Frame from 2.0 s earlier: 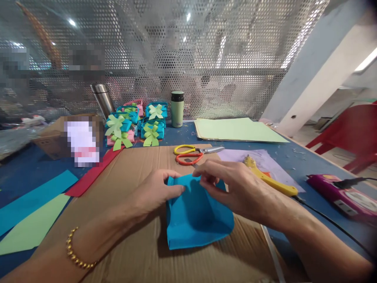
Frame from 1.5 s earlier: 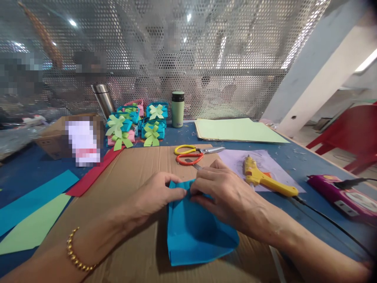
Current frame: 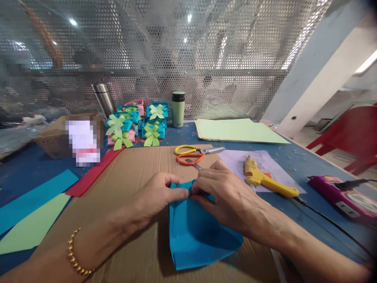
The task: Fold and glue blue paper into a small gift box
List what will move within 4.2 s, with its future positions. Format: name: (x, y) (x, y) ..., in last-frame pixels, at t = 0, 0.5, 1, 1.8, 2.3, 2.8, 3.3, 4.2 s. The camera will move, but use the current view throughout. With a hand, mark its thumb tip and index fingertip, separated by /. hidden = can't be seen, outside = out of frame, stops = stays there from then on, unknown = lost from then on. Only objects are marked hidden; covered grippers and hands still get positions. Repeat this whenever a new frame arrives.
folded blue paper box: (200, 228) (201, 220) (198, 224) (198, 222) (198, 217) (198, 216) (197, 218) (199, 213)
right hand: (194, 195)/(196, 199) (196, 186)/(201, 195) (194, 193)/(196, 201) (198, 189)/(200, 200) (194, 193)/(197, 200) (196, 191)/(200, 197) (197, 191)/(197, 201) (194, 187)/(197, 197)

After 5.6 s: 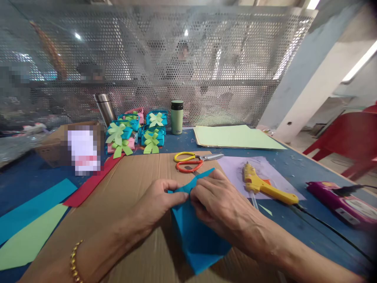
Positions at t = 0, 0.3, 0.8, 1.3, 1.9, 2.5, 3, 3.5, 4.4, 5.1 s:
folded blue paper box: (199, 226) (196, 209) (199, 219) (199, 223) (196, 215) (198, 219) (193, 204) (199, 218) (198, 221) (198, 217)
left hand: (193, 196)/(188, 200) (188, 187)/(185, 193) (193, 194)/(187, 200) (191, 194)/(184, 200) (190, 190)/(186, 197) (193, 195)/(186, 202) (187, 187)/(183, 191) (191, 192)/(187, 198) (191, 192)/(186, 199) (188, 193)/(182, 200)
right hand: (194, 198)/(198, 211) (195, 191)/(198, 201) (194, 192)/(198, 202) (195, 197)/(198, 207) (201, 195)/(199, 201) (194, 196)/(197, 204) (204, 215)/(199, 224) (200, 195)/(194, 202) (196, 205)/(198, 213) (197, 193)/(195, 199)

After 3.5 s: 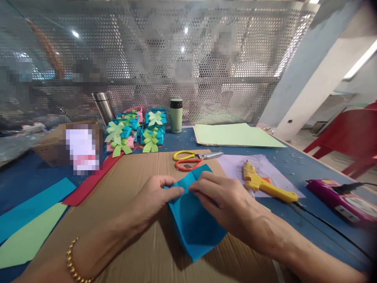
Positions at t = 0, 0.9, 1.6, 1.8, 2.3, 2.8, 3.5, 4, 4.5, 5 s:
folded blue paper box: (197, 215) (196, 219) (197, 215) (198, 218) (202, 224) (181, 236) (179, 231) (187, 228) (192, 215) (193, 222)
left hand: (189, 190)/(185, 196) (190, 190)/(185, 197) (186, 191)/(181, 199) (189, 193)/(187, 200) (188, 195)/(186, 201) (186, 192)/(182, 200) (145, 228)/(162, 208) (150, 237)/(171, 218) (169, 240)/(173, 235) (161, 234)/(171, 232)
right hand: (198, 193)/(193, 200) (195, 203)/(196, 211) (195, 191)/(193, 197) (192, 192)/(192, 196) (204, 179)/(201, 184) (298, 210)/(306, 212) (267, 184)/(268, 182) (263, 182)/(264, 184) unknown

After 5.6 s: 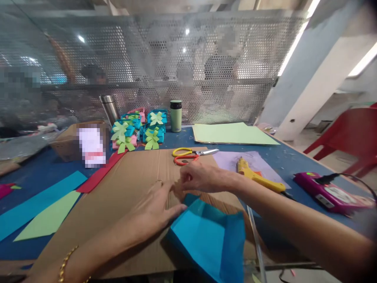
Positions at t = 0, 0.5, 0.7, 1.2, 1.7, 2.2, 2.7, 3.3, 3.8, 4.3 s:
folded blue paper box: (209, 237) (209, 238) (195, 227) (196, 221) (195, 222) (193, 226) (192, 225) (195, 221) (196, 223) (194, 224)
left hand: (185, 203)/(177, 188) (193, 201)/(190, 203) (184, 194)/(187, 197) (185, 190)/(188, 191) (189, 189)/(186, 195) (186, 190)/(183, 197) (188, 189)/(187, 194) (189, 187)/(186, 190) (190, 189)/(186, 194) (186, 189)/(184, 194)
right hand: (184, 186)/(185, 186) (203, 194)/(197, 194) (196, 181)/(193, 185) (192, 181)/(195, 190) (189, 183)/(195, 192) (196, 187)/(195, 194) (193, 180)/(196, 188) (187, 181)/(192, 189) (188, 184)/(192, 193) (194, 182)/(193, 190)

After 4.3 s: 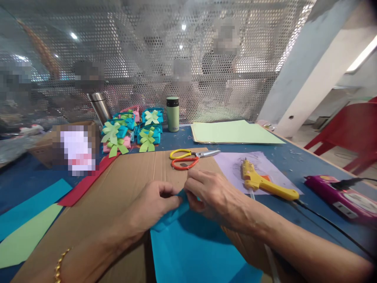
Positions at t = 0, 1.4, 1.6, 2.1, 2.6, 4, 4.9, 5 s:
right hand: (193, 192)/(193, 202) (191, 190)/(194, 204) (193, 190)/(194, 203) (194, 186)/(193, 195) (188, 191)/(190, 199) (192, 187)/(192, 197) (188, 196)/(193, 205) (187, 198)/(193, 207)

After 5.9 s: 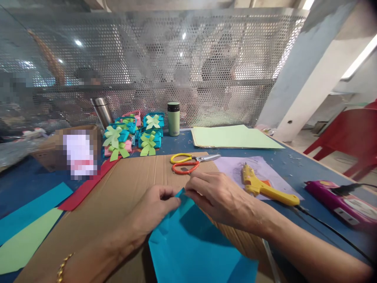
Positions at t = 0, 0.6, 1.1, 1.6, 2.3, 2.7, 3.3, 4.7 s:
folded blue paper box: (193, 248) (195, 252) (201, 251) (208, 254) (205, 248) stops
left hand: (186, 203)/(183, 207) (188, 205)/(184, 210) (186, 201)/(181, 209) (182, 202)/(173, 209) (181, 197)/(170, 206) (181, 195)/(172, 206) (182, 195)/(178, 210) (182, 193)/(179, 208)
right hand: (190, 191)/(192, 198) (188, 200)/(189, 200) (190, 192)/(187, 196) (187, 198)/(191, 207) (191, 190)/(193, 198) (190, 194)/(188, 198) (191, 203)/(189, 206) (186, 200)/(186, 198)

